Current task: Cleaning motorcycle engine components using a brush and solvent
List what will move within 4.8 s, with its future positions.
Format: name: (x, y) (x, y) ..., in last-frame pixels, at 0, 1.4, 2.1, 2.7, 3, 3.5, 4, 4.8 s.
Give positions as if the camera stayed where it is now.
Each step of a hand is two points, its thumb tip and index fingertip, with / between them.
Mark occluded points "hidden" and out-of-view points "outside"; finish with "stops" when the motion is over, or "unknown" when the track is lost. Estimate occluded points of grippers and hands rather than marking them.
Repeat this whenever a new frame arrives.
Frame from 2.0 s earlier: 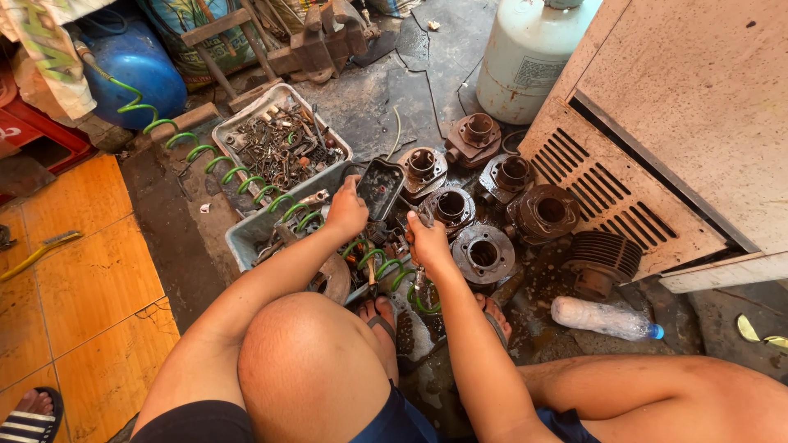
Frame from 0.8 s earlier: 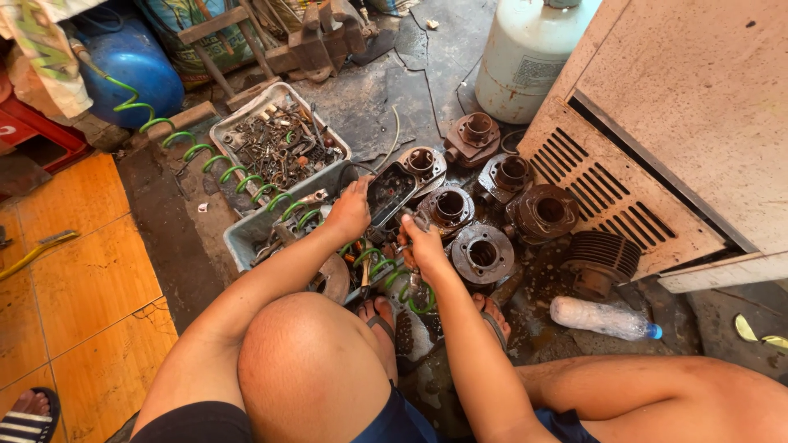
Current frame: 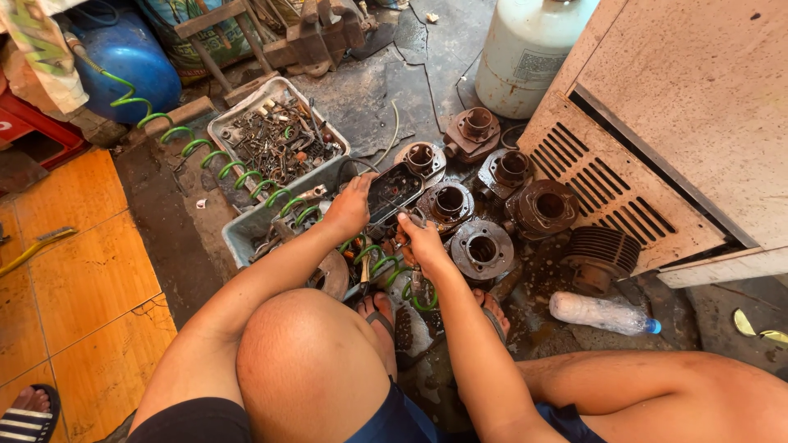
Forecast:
right hand: (402, 213)/(399, 229) (400, 218)/(400, 235) (403, 217)/(403, 234) (401, 219)/(402, 236) (398, 221)/(400, 239) (394, 227)/(399, 244) (412, 214)/(412, 231) (415, 214)/(414, 231)

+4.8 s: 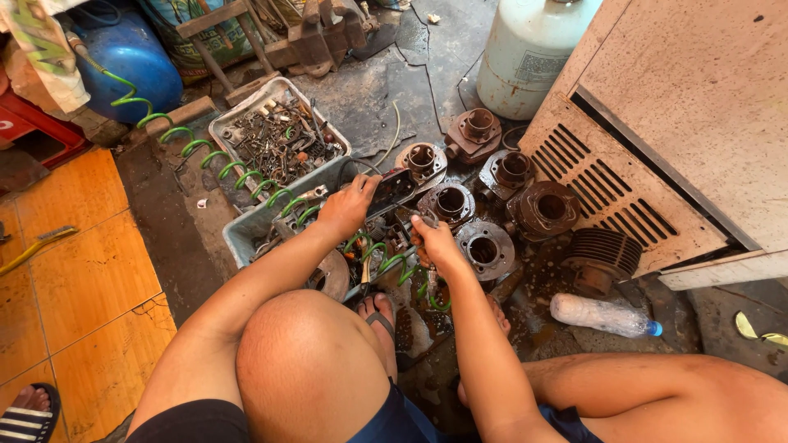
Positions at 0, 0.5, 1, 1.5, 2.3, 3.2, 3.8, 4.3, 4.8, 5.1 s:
right hand: (416, 214)/(414, 232) (415, 214)/(413, 230) (421, 212)/(416, 228) (425, 214)/(420, 230) (410, 214)/(408, 230) (397, 216)/(396, 233) (419, 206)/(415, 223) (421, 210)/(415, 225) stops

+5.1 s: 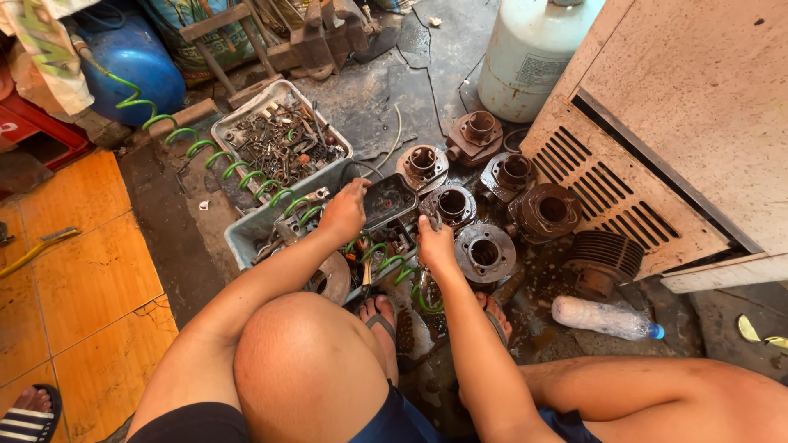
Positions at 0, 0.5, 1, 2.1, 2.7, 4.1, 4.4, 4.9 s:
air blow gun with green coiled hose: (433, 221) (420, 228) (412, 232) (435, 218) (434, 222) (421, 221) (432, 221) (442, 222)
right hand: (425, 219)/(418, 235) (407, 222)/(404, 239) (396, 231)/(398, 246) (427, 213)/(421, 228) (426, 219)/(421, 233) (408, 216)/(405, 230) (420, 214)/(414, 229) (440, 208)/(433, 216)

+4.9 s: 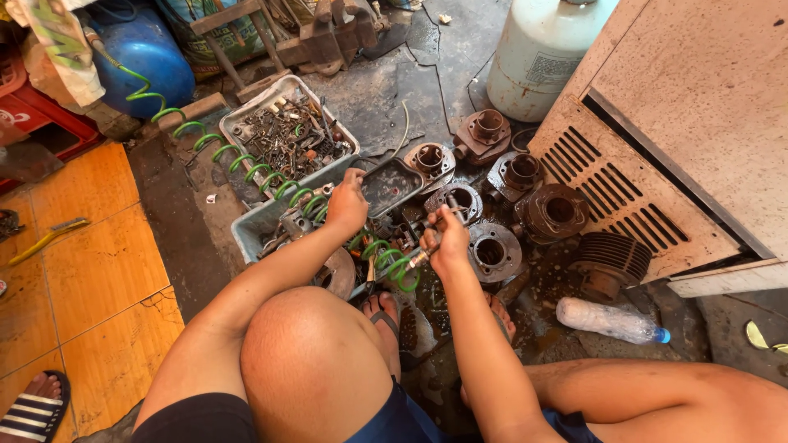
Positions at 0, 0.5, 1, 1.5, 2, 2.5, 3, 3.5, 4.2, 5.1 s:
black metal engine cover: (388, 187) (417, 199) (417, 207) (408, 211) (372, 177) (366, 186) (357, 178) (361, 181) stops
air blow gun with green coiled hose: (448, 219) (440, 231) (442, 230) (439, 232) (449, 208) (428, 217) stops
left hand: (358, 183)/(364, 179) (378, 197)/(388, 190) (388, 212)/(402, 204) (399, 199)/(408, 208) (372, 168)/(385, 179) (358, 179)/(366, 192) (349, 180)/(357, 191) stops
right hand: (446, 205)/(439, 213) (459, 195)/(444, 204) (473, 202)/(440, 194) (453, 192)/(437, 205) (446, 193)/(427, 207) (414, 206)/(406, 226) (408, 213)/(405, 231) (408, 214)/(406, 234) (413, 211)/(412, 235) (412, 215)/(417, 238)

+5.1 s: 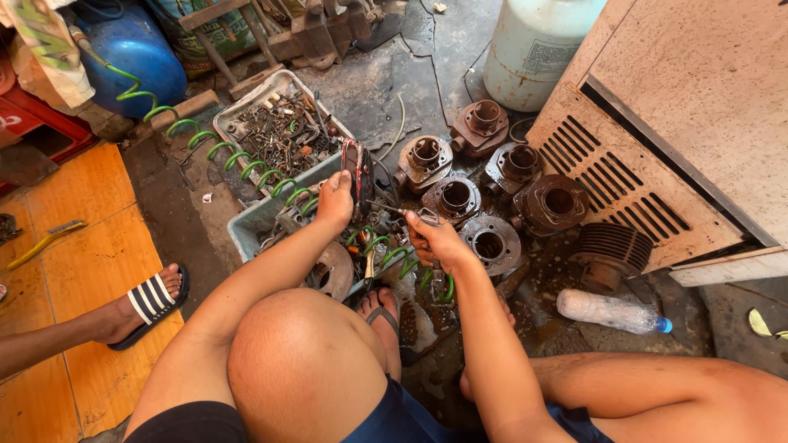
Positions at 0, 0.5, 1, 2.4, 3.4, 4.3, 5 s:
air blow gun with green coiled hose: (425, 217) (426, 217) (444, 211) (448, 231) (445, 243) (417, 218) (413, 221)
right hand: (408, 210)/(413, 234) (411, 209)/(416, 233) (437, 201)/(430, 222) (444, 222)/(432, 234) (441, 232)/(426, 245) (398, 213)/(401, 234) (393, 218)/(402, 238)

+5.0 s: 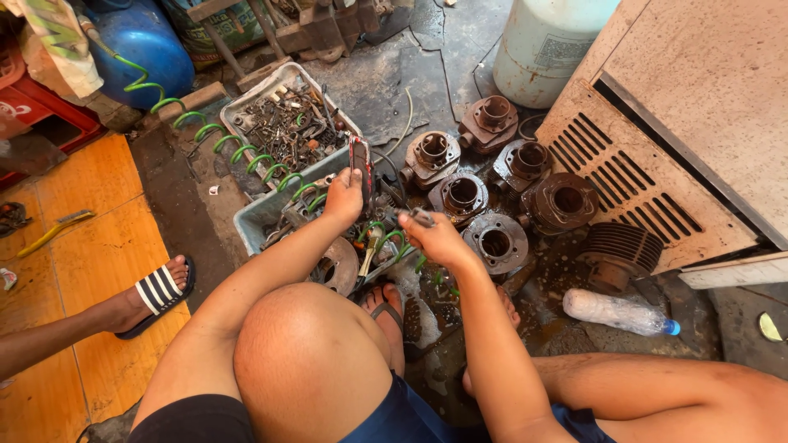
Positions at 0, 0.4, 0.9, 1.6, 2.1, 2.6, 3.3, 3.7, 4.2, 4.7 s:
black metal engine cover: (361, 174) (378, 175) (382, 179) (383, 180) (384, 180) (366, 174) (373, 180) stops
air blow gun with green coiled hose: (420, 218) (441, 205) (440, 206) (440, 206) (445, 204) (439, 206) stops
left hand: (352, 171)/(360, 183) (367, 176)/(369, 188) (374, 181)/(373, 187) (378, 186)/(376, 186) (376, 187)/(374, 185) (356, 165)/(369, 181) (379, 183)/(375, 180) (378, 184)/(374, 181) (380, 188)/(377, 184) (384, 192)/(379, 186)
right hand: (400, 215)/(409, 235) (424, 195)/(423, 220) (422, 197)/(425, 223) (423, 196)/(425, 221) (429, 192)/(430, 219) (421, 197)/(424, 221) (423, 196)/(426, 220) (422, 197)/(425, 222) stops

